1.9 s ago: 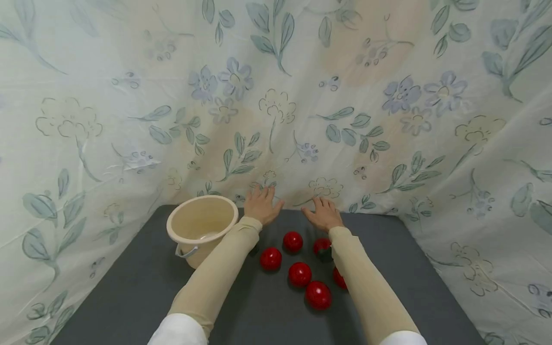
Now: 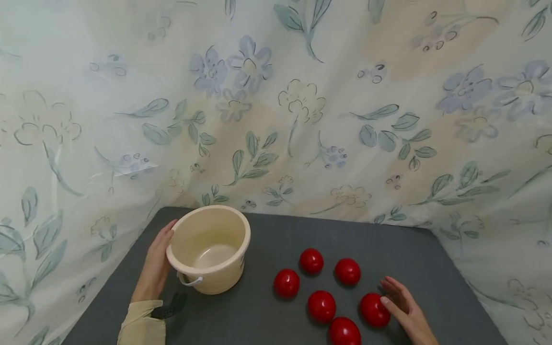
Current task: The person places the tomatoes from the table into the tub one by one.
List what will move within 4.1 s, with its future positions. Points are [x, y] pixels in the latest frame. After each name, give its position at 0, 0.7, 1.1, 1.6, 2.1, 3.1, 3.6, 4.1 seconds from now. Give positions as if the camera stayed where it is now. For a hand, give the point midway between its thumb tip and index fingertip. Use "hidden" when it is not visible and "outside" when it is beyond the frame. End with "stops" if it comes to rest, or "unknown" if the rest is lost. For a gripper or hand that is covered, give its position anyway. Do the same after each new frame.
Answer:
red tomato: [374, 310] [375, 307] [380, 300] [387, 278] [378, 261] [348, 217] [334, 205] [315, 201]
right hand: [386, 285] [368, 297] [374, 289] [384, 266] [375, 249] [344, 207] [331, 196] [312, 191]

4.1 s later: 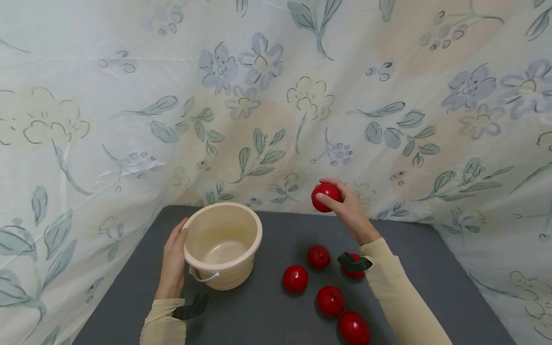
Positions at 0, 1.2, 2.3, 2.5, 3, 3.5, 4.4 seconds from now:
red tomato: [326, 197] [270, 205] [246, 227] [239, 253] stops
right hand: [321, 188] [262, 200] [244, 210] [244, 209] [247, 209] [270, 205] [351, 212]

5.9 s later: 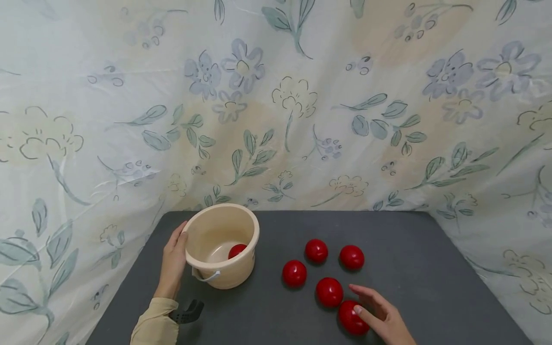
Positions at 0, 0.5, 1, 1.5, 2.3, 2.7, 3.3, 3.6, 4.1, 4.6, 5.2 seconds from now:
red tomato: [353, 317] [353, 317] [354, 317] [354, 316] [358, 310] [360, 304] [353, 264] [344, 252] [336, 229] [320, 211] [286, 205]
right hand: [353, 294] [349, 300] [348, 307] [346, 311] [352, 300] [354, 293] [349, 254] [339, 242] [331, 221] [316, 204] [280, 198]

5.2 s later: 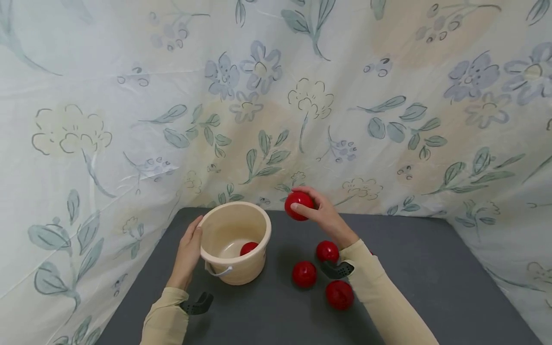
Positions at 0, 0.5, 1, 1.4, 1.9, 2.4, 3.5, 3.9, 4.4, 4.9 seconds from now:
red tomato: [299, 205] [278, 206] [261, 215] [257, 220] [249, 233] [225, 250] stops
right hand: [294, 198] [271, 200] [254, 210] [251, 215] [248, 217] [250, 215] [313, 192] [340, 191] [362, 200] [372, 207]

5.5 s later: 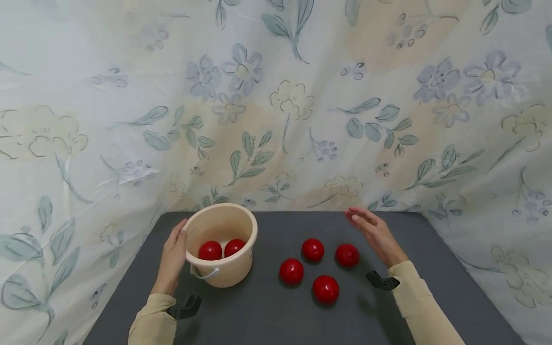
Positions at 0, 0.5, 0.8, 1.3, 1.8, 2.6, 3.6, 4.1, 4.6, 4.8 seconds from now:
red tomato: [347, 256] [347, 256] [347, 256] [347, 256] [350, 253] [350, 253] [352, 229] [344, 202] [323, 186] [307, 185]
right hand: [353, 212] [355, 224] [355, 230] [351, 237] [346, 244] [343, 249] [348, 222] [339, 195] [318, 179] [302, 178]

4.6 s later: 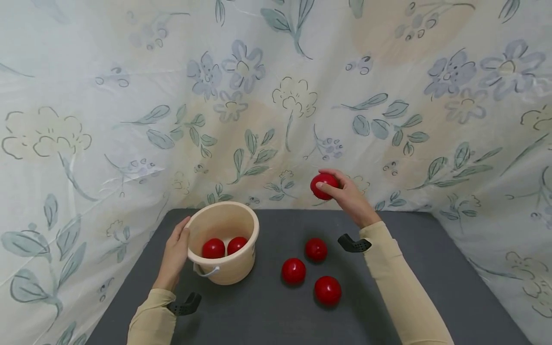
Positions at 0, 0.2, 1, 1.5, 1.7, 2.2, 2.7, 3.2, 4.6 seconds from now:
red tomato: [324, 186] [308, 185] [263, 198] [245, 207] [241, 210] [242, 213] [232, 234] [221, 256] [221, 256]
right hand: [320, 178] [304, 178] [257, 193] [238, 202] [235, 206] [235, 209] [237, 207] [274, 213] [330, 277]

